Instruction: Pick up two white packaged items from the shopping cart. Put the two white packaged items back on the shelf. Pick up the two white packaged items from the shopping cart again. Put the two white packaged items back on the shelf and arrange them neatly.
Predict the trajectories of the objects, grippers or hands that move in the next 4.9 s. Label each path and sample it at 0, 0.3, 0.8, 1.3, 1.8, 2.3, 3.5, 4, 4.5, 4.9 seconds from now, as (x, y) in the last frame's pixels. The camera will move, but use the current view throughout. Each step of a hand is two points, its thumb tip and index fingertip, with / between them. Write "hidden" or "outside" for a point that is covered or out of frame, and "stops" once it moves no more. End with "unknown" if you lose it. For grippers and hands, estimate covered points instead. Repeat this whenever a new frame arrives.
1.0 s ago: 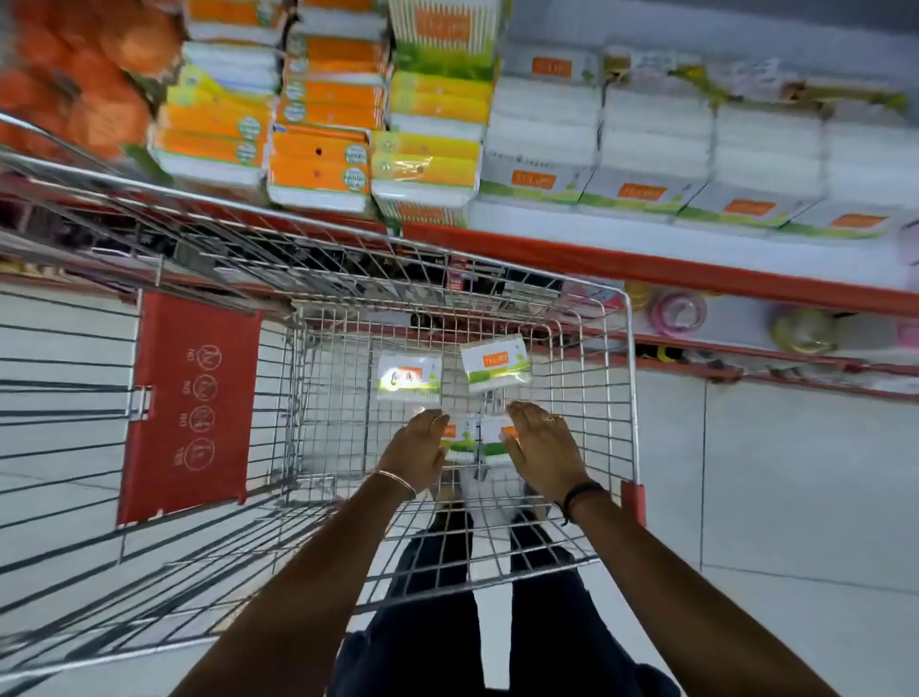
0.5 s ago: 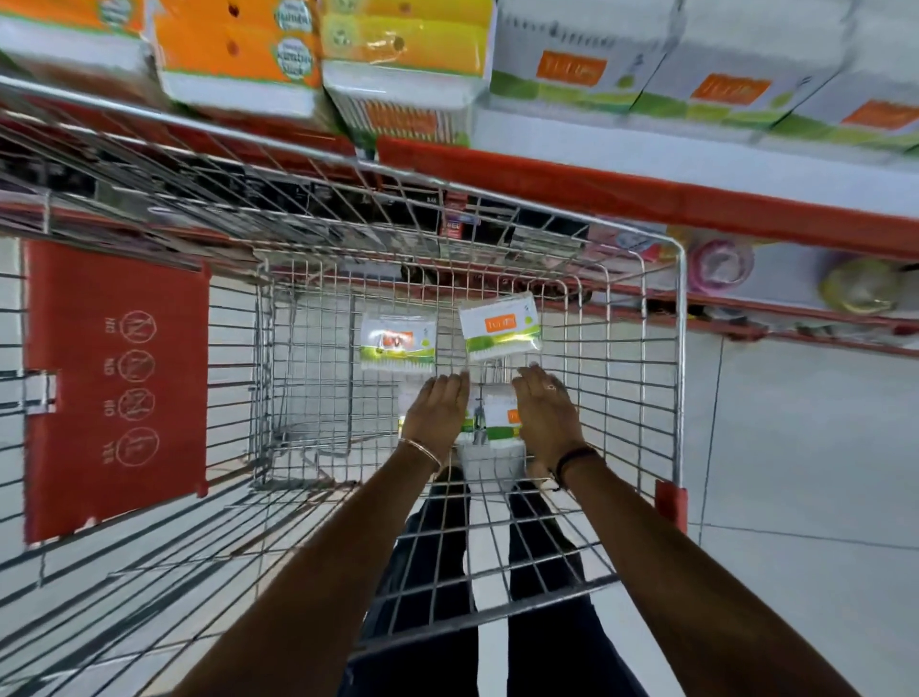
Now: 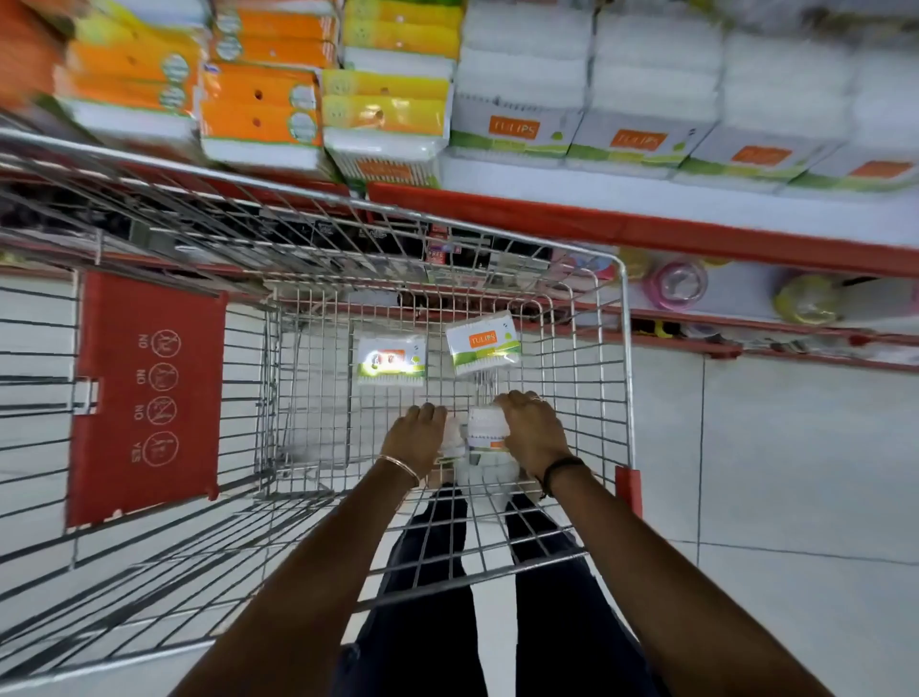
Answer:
white Tulips cotton swab pack: (442, 435) (446, 393) (520, 225) (529, 141) (516, 145) stops
white Tulips cotton swab pack: (494, 428) (520, 383) (645, 228) (639, 151) (640, 151) (643, 158) stops
white Tulips cotton swab pack: (391, 359) (391, 359) (391, 359) (391, 359) (391, 359) (391, 359) (421, 367) (557, 273) (873, 191) (839, 173)
white Tulips cotton swab pack: (482, 342) (482, 342) (482, 342) (482, 342) (482, 342) (482, 342) (509, 352) (729, 261) outside outside
left hand: (422, 462)/(433, 423) (428, 430)/(436, 383) (501, 251)/(523, 159) (492, 210)/(540, 130) (515, 192)/(543, 155) (412, 358)/(411, 317) (401, 390)/(404, 346) (524, 303)/(548, 222) (813, 215)/(882, 120) (788, 183)/(841, 112)
right hand: (515, 435)/(498, 401) (540, 403)/(528, 351) (680, 255)/(673, 171) (679, 185)/(663, 109) (656, 196)/(648, 142) (496, 345)/(500, 311) (530, 359)/(521, 312) (752, 294)/(756, 205) outside outside

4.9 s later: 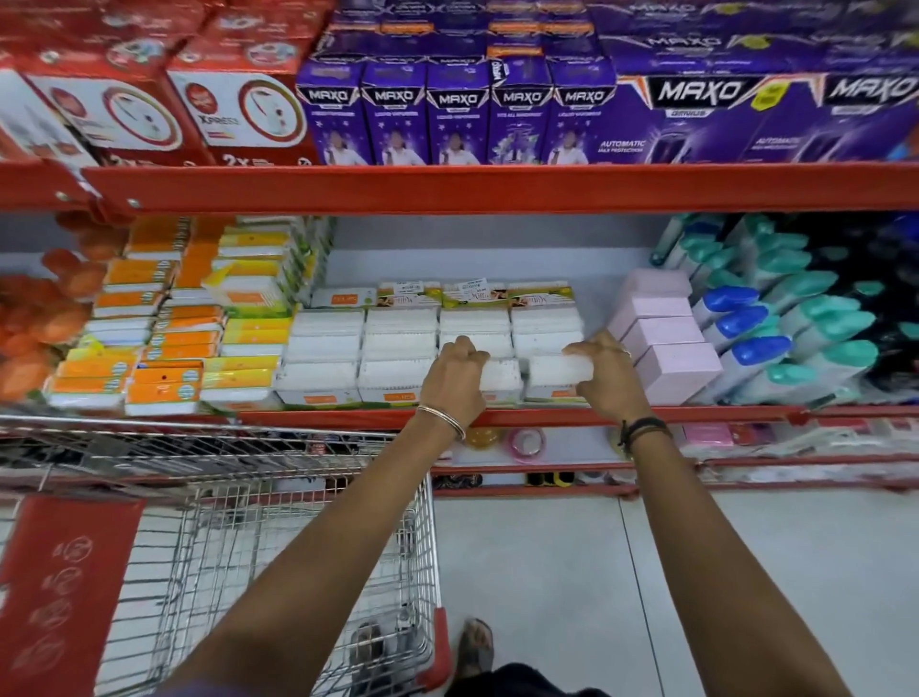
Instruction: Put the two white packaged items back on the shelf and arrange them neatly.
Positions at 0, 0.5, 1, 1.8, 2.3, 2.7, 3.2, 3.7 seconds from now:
white Tulips cotton swab pack: (491, 381) (484, 379) (481, 379) (478, 379) (465, 377) stops
left hand: (465, 390)/(483, 351) (455, 396)/(484, 368) (479, 396)/(489, 368) (428, 375)/(453, 394) (281, 383)/(313, 380) (295, 375)/(316, 376) (354, 350)/(344, 316) (401, 352)/(390, 313)
right hand: (586, 392)/(570, 353) (579, 390)/(558, 366) (559, 389)/(549, 361) (589, 367)/(540, 383) (443, 370)/(406, 400) (405, 367)/(383, 387) (381, 349)/(410, 315) (421, 336)/(446, 306)

